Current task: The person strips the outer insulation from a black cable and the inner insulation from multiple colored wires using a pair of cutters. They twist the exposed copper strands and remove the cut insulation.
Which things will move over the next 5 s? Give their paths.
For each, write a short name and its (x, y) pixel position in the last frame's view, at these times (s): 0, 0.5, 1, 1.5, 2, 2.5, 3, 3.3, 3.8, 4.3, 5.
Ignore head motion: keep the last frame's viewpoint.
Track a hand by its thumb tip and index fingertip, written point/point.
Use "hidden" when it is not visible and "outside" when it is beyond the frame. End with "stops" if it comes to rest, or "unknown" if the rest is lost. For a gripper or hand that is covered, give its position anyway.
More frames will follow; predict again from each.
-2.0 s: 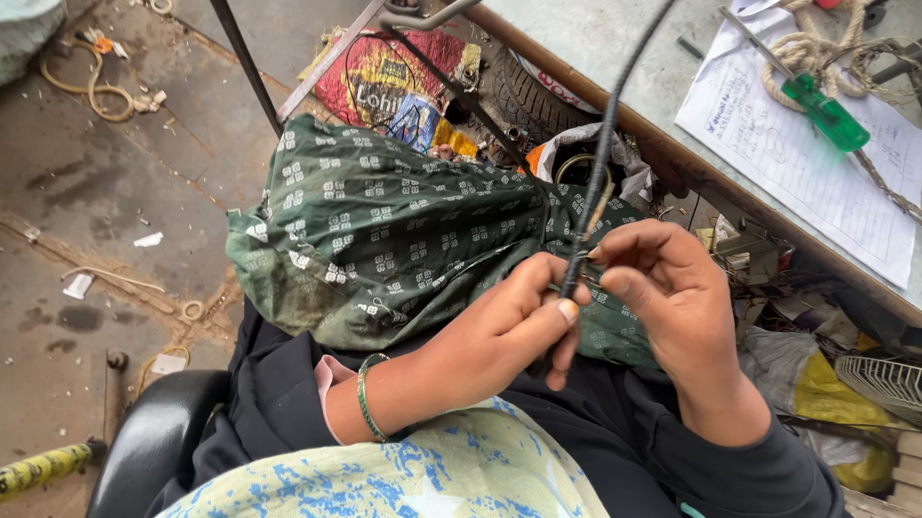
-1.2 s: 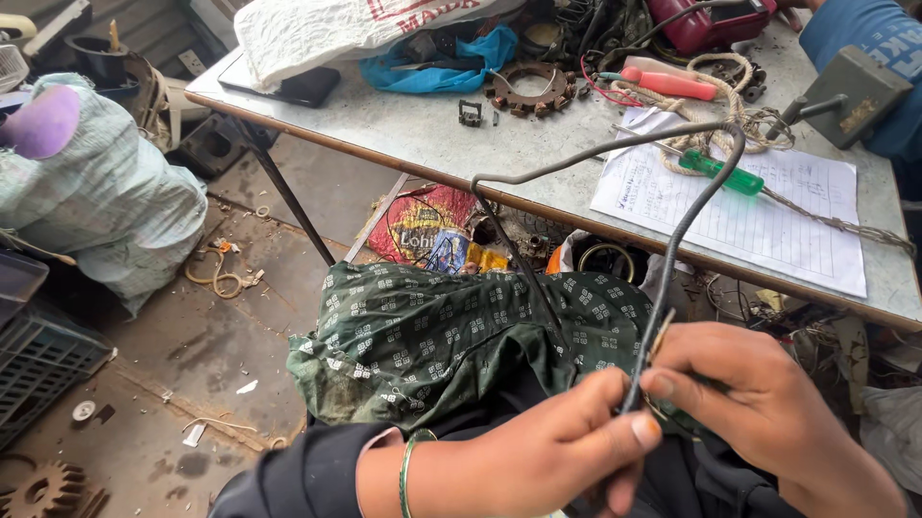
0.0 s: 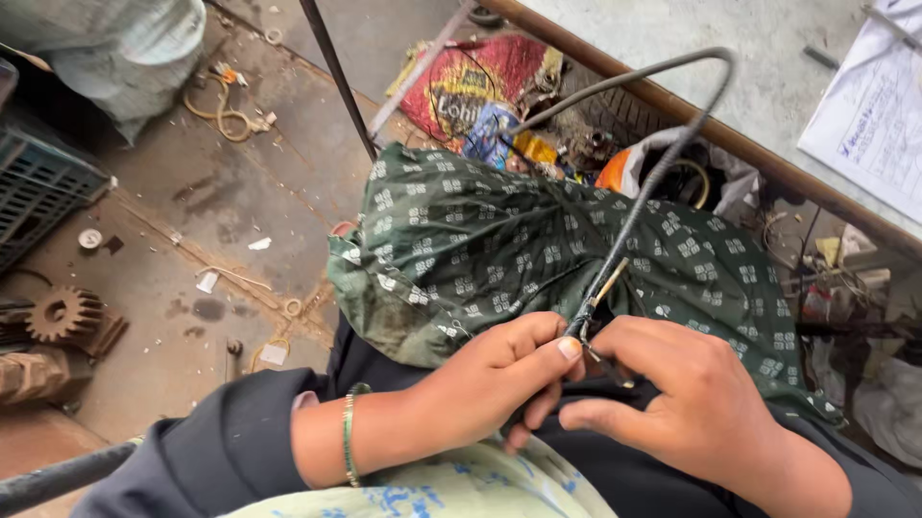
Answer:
dark grey-black electrical cable: (641, 201) (727, 280) (728, 301) (715, 263) (716, 272) (718, 275) (712, 254) (703, 245) (691, 225) (691, 250) (734, 322)
left hand: (571, 344)/(567, 376) (570, 377)/(578, 366) (552, 381)/(560, 375) (574, 375)/(599, 343) (551, 380)/(572, 363) (558, 376)/(574, 363) (560, 370)/(561, 355) (552, 353)/(555, 351) (567, 341)/(581, 327) (576, 413)/(579, 356) (617, 473)/(589, 483)
right hand: (574, 410)/(598, 364) (612, 404)/(637, 387) (611, 415)/(631, 399) (618, 383)/(633, 369) (628, 364)/(629, 383) (627, 361)/(617, 388) (620, 369)/(625, 375) (608, 370)/(610, 368) (630, 373)/(626, 380) (630, 418)/(635, 397) (646, 467)/(634, 428)

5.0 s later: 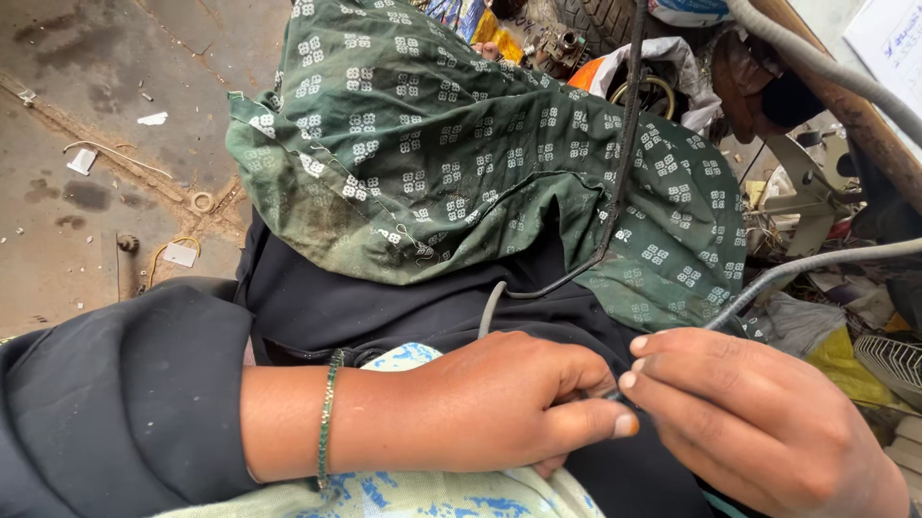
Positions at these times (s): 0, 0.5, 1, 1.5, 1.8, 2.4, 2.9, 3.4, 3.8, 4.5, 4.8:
dark grey-black electrical cable: (792, 268) (798, 277) (785, 277) (784, 285) (783, 280) (787, 286) (779, 287) (782, 290) (791, 295) (879, 272) (861, 281)
left hand: (626, 433)/(582, 438) (581, 400)/(547, 388) (565, 386)/(531, 381) (566, 395)/(529, 387) (570, 386)/(529, 384) (569, 385)/(529, 382) (558, 383)/(522, 379) (555, 383)/(520, 375) (572, 391)/(534, 382) (610, 404)/(545, 354) (593, 372)/(577, 312)
right hand: (650, 422)/(648, 383) (631, 365)/(636, 351) (601, 376)/(605, 343) (611, 363)/(608, 339) (599, 369)/(601, 345) (614, 370)/(610, 342) (587, 386)/(593, 352) (585, 385)/(589, 347) (603, 364)/(614, 351) (658, 343)/(640, 305) (656, 341)/(638, 302)

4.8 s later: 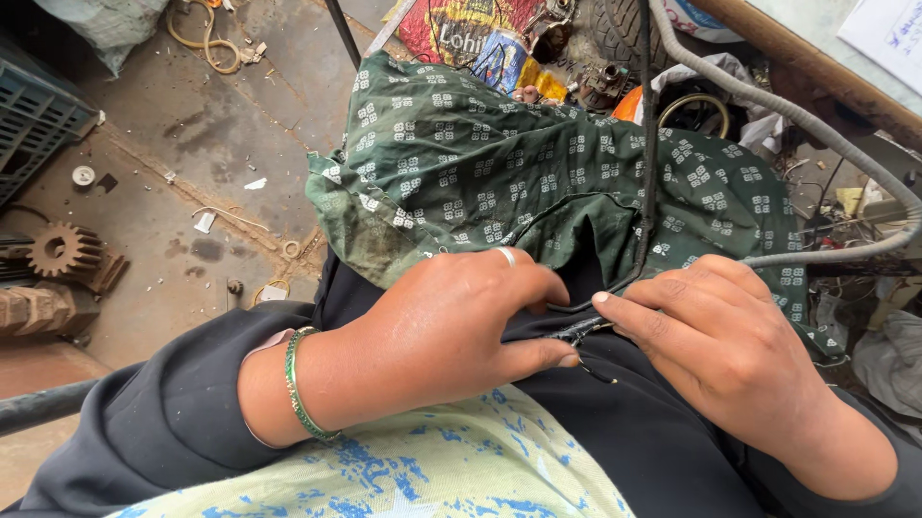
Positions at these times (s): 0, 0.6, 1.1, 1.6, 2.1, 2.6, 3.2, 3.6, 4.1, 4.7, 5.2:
dark grey-black electrical cable: (814, 258) (798, 271) (781, 270) (775, 271) (776, 279) (777, 270) (785, 276) (835, 255) (822, 213) (853, 245) (839, 273)
left hand: (564, 362)/(551, 310) (558, 331)/(543, 326) (586, 328)/(580, 334) (571, 340)/(593, 302) (572, 385)/(572, 359) (596, 335)/(588, 319) (614, 309)/(608, 293) (611, 297)/(625, 271) (605, 330)/(601, 314) (624, 377)/(633, 282) (619, 439)/(603, 400)
right hand: (639, 336)/(610, 298) (637, 337)/(602, 298) (654, 354)/(628, 315) (657, 369)/(628, 326) (651, 372)/(620, 329) (648, 350)/(621, 312) (629, 342)/(618, 313) (639, 324)/(627, 292) (656, 320)/(668, 272) (635, 357)/(655, 307) (638, 397)/(665, 350)

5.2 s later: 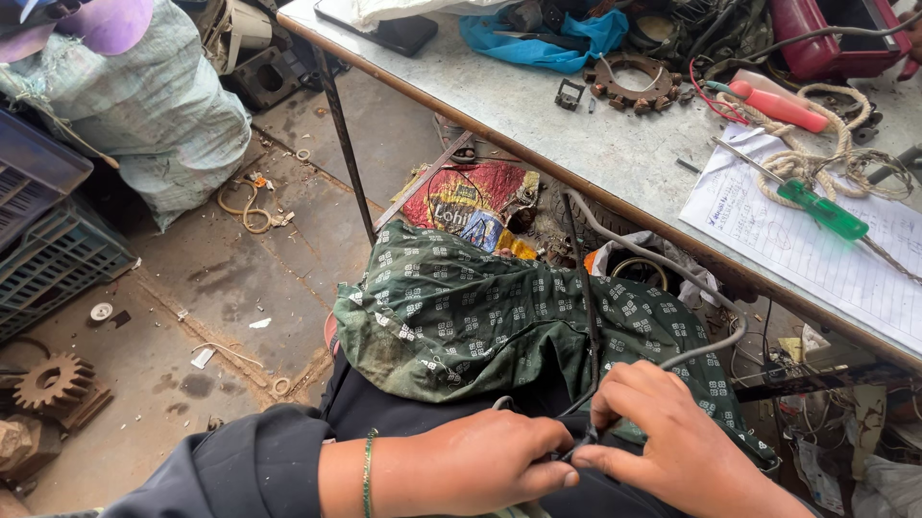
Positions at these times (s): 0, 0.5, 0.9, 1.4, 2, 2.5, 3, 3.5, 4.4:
dark grey-black electrical cable: (699, 351) (704, 386) (720, 398) (735, 387) (628, 411) (616, 415) (573, 417) (604, 468) (605, 336)
left hand: (568, 484)/(560, 464) outside/(529, 510) (532, 517)/(531, 517) (530, 491)/(516, 489) (477, 420)/(492, 408) (484, 412)/(514, 395) (479, 422)/(523, 410) (444, 456)/(492, 436) (497, 300)/(496, 294)
right hand: (585, 458)/(602, 419) (578, 516)/(603, 478) (606, 511)/(616, 487) (600, 480)/(634, 459) (677, 369)/(655, 362) (620, 367)/(596, 346) (590, 401)/(590, 330) (656, 503)/(647, 451) (671, 423)/(648, 342)

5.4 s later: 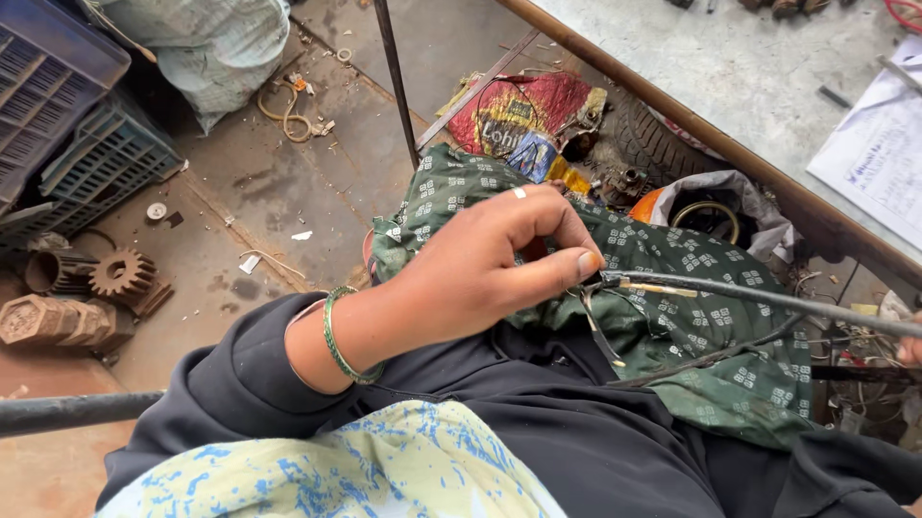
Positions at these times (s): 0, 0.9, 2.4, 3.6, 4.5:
dark grey-black electrical cable: (749, 295) (830, 290) (796, 285) (811, 314) (776, 316)
left hand: (586, 265)/(574, 268) (618, 363)/(658, 314) (594, 400)/(582, 383) (560, 368)/(563, 355) (589, 408)/(573, 371)
right hand: (823, 363)/(849, 335) (708, 369)/(718, 344) (651, 451)/(660, 440) (709, 426)/(701, 435) (647, 392)/(642, 376)

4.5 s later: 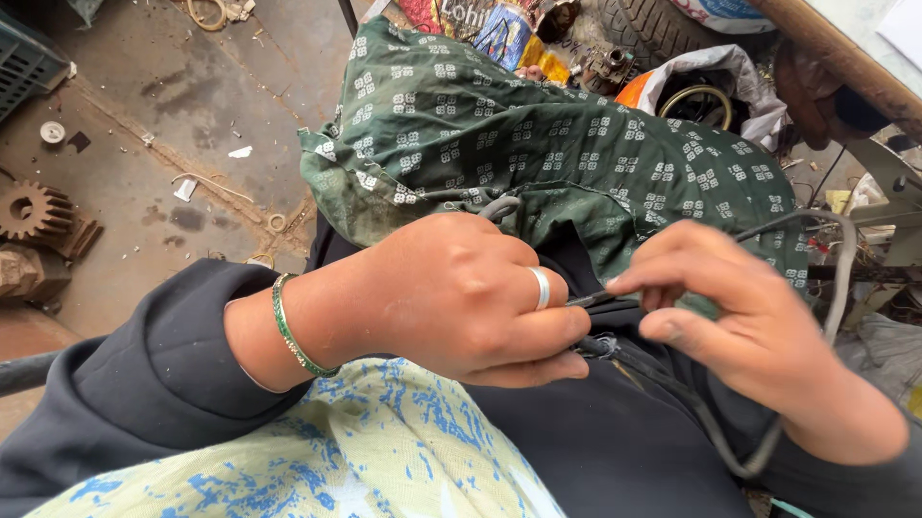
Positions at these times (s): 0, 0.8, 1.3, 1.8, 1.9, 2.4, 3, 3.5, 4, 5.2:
dark grey-black electrical cable: (843, 237) (866, 198) (841, 201) (849, 199) (848, 199) (843, 205) (836, 208) (851, 212) (852, 181) (866, 175)
left hand: (582, 366)/(562, 323) (613, 355)/(621, 323) (600, 329)/(644, 316) (583, 331)/(632, 318) (583, 331)/(629, 316) (552, 332)/(600, 323) (532, 331)/(578, 318) (559, 360)/(585, 336) (566, 347)/(624, 327) (585, 367)/(608, 332)
right hand: (650, 328)/(643, 307) (660, 404)/(663, 406) (673, 405)/(712, 402) (669, 402)/(705, 408) (668, 401)/(697, 407) (669, 392)/(681, 409) (661, 386)/(681, 402) (632, 361)/(610, 387) (656, 384)/(690, 386) (631, 400)/(665, 378)

